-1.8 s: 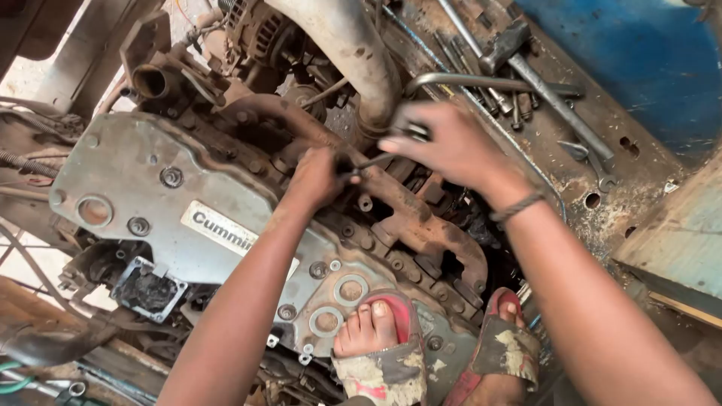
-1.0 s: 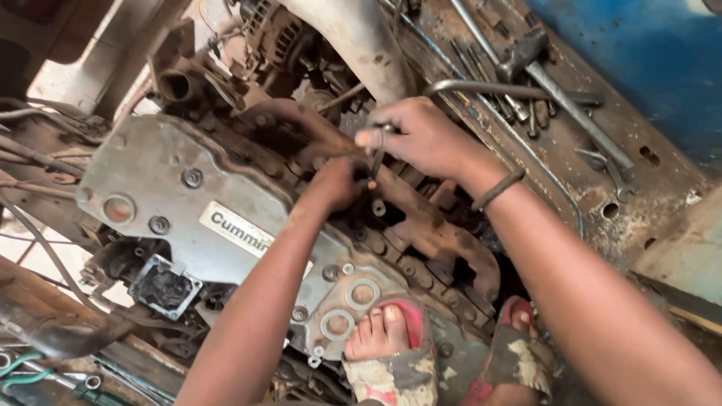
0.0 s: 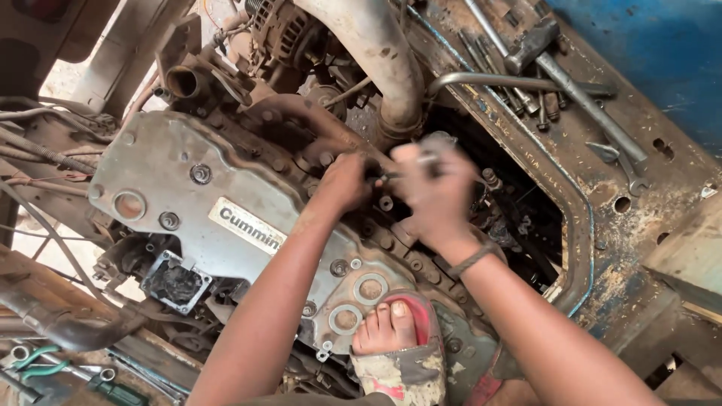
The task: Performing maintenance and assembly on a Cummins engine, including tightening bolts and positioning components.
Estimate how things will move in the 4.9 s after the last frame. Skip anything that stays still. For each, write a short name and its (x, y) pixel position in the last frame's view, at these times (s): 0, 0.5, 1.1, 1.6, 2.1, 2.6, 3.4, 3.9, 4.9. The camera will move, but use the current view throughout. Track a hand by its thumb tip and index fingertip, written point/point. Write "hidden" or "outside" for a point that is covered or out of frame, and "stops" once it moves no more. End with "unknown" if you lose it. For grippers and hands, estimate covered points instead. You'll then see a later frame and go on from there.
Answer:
silver offset ring spanner: (404, 173) (421, 170) (392, 171) (361, 196) (419, 196) (394, 182) (418, 215) (402, 196) (407, 186)
left hand: (380, 183)/(377, 171) (379, 186)/(367, 174) (376, 184)/(371, 170) (369, 179)/(365, 173) (373, 181)/(365, 172) (355, 202)/(370, 182) (365, 195)/(364, 182) (364, 183)/(364, 174) (362, 181)/(370, 159)
right hand: (401, 151)/(412, 170) (468, 132)/(464, 152) (395, 140)/(405, 160) (334, 190)/(353, 193) (472, 191)/(464, 207) (418, 157)/(412, 164) (411, 215)/(416, 221) (418, 202)/(421, 194) (428, 204)/(428, 202)

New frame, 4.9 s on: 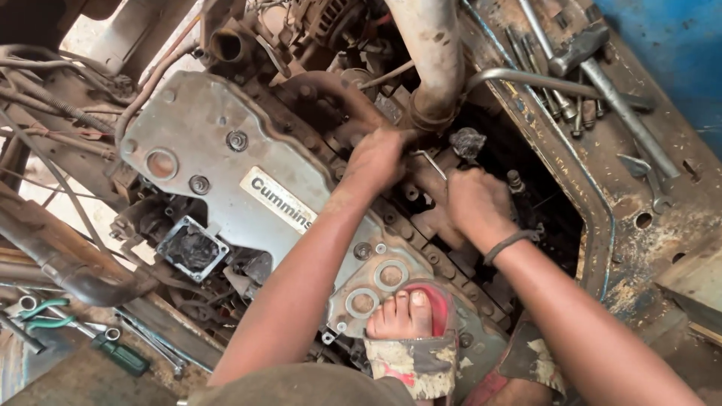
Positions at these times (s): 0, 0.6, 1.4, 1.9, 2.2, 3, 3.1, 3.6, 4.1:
silver offset ring spanner: (441, 173) (444, 186) (434, 171) (449, 177) (443, 187) (457, 165) (454, 172) (437, 170) (457, 176)
left hand: (402, 162)/(414, 139) (402, 169)/(407, 157) (409, 168)/(410, 152) (420, 160)/(418, 144) (429, 170)/(405, 154) (434, 157)/(433, 136) (419, 156)/(437, 131) (417, 167)/(425, 151) (421, 162)/(421, 150)
right hand: (461, 195)/(460, 193) (444, 208)/(462, 192) (449, 180)/(460, 176) (462, 190)/(469, 188) (455, 202)/(466, 190) (485, 178)/(488, 175) (472, 179)/(480, 177) (456, 184)/(462, 176) (482, 188)/(486, 188)

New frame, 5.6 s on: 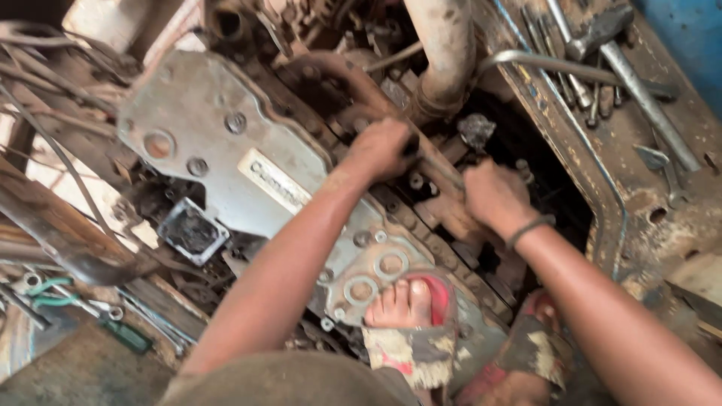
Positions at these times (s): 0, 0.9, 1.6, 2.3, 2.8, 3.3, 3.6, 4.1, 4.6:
silver offset ring spanner: (447, 174) (453, 160) (445, 144) (437, 131) (439, 129) (439, 127) (442, 131) (442, 132) (441, 137)
left hand: (413, 158)/(409, 143) (417, 159)/(411, 132) (411, 145)/(402, 133) (413, 141)/(401, 128) (416, 143)/(401, 130) (411, 140)/(402, 128) (426, 146)/(403, 128) (422, 148)/(403, 133) (416, 150)/(402, 138)
right hand: (470, 203)/(475, 195) (468, 178)/(473, 182) (449, 136)/(444, 151) (446, 128)/(449, 150) (452, 127)/(456, 150) (446, 140)/(452, 149) (456, 131)/(458, 159) stops

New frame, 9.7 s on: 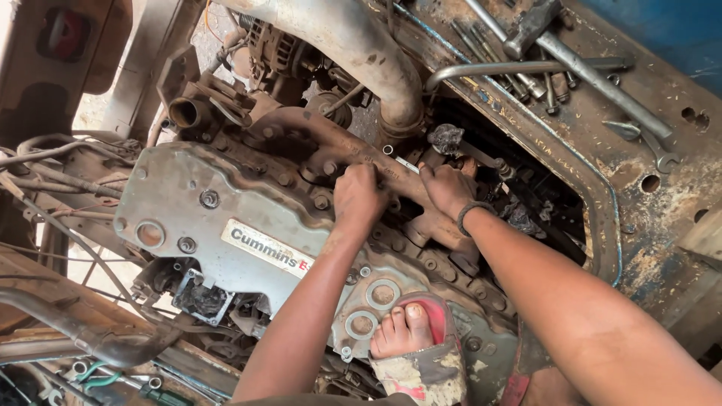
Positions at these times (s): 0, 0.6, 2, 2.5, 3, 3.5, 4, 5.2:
left hand: (384, 189)/(371, 178) (386, 191)/(370, 179) (382, 188)/(369, 182) (394, 192)/(372, 182) (390, 188)/(371, 185) (388, 189)/(368, 179) (386, 196)/(369, 171) (389, 178)/(371, 160)

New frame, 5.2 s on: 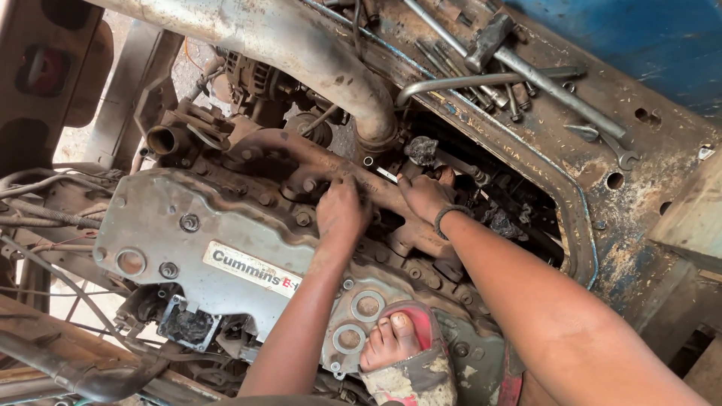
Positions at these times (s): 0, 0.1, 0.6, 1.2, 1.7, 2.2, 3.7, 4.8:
silver offset ring spanner: (391, 178) (392, 180) (392, 180) (393, 180) (392, 179) (390, 176) (375, 213) (269, 281)
left hand: (367, 199)/(349, 182) (370, 203)/(350, 192) (368, 202)/(356, 191) (366, 199)/(349, 185) (367, 199)/(352, 181) (360, 174)/(349, 148) unknown
right hand: (399, 176)/(411, 201) (399, 176)/(411, 203) (399, 176)/(412, 202) (399, 178)/(414, 204) (398, 177)/(412, 202) (397, 174)/(411, 202) (333, 245)/(350, 242) (255, 295)/(287, 272)

